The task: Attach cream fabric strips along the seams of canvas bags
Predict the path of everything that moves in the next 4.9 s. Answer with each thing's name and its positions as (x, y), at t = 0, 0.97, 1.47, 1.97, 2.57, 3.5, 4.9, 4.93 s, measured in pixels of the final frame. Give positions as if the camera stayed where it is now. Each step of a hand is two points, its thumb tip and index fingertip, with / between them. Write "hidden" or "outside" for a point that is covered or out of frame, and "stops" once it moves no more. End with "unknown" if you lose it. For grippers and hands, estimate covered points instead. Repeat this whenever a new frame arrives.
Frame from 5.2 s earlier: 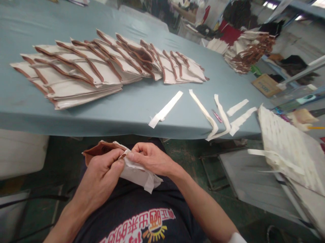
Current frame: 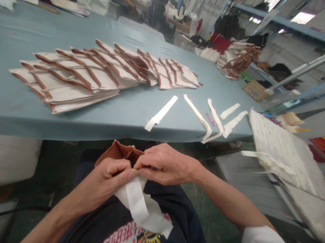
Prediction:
canvas bag with brown lining: (126, 172) (128, 176) (132, 186) (134, 193) (132, 192) (126, 194) (119, 196) (118, 196)
cream fabric strip: (142, 211) (116, 206) (93, 193) hidden hidden hidden hidden hidden
left hand: (138, 169)/(117, 185) (92, 165)/(86, 191) (110, 134)/(116, 148) (133, 154)/(130, 168) (130, 154)/(123, 171) (129, 161)/(126, 173) (121, 150)/(108, 169) (121, 149)/(109, 168)
right hand: (138, 173)/(138, 177) (138, 163)/(144, 157) (143, 158)/(156, 148) (133, 171)/(146, 159) (126, 168)/(141, 159) (127, 163)/(137, 162) (117, 164)/(134, 158) (117, 163)/(133, 157)

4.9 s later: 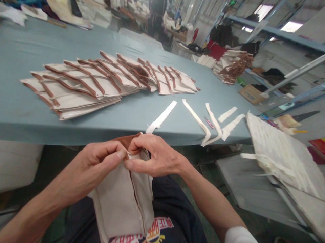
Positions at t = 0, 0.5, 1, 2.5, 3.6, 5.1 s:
canvas bag with brown lining: (123, 196) (119, 191) (110, 193) (119, 199) (129, 191) (130, 191)
left hand: (125, 152)/(114, 170) (118, 148)/(118, 158) unknown
right hand: (122, 165)/(136, 160) (119, 149)/(124, 148) (116, 165)/(117, 153) (126, 173)/(135, 170) (126, 163)/(134, 165) (136, 160)/(139, 167)

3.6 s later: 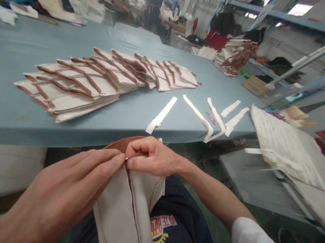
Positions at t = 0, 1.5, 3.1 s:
left hand: (97, 177)/(121, 163) (112, 167)/(126, 165) (116, 169)/(130, 168)
right hand: (123, 168)/(132, 168) (133, 164)/(137, 171) (139, 165)/(143, 169)

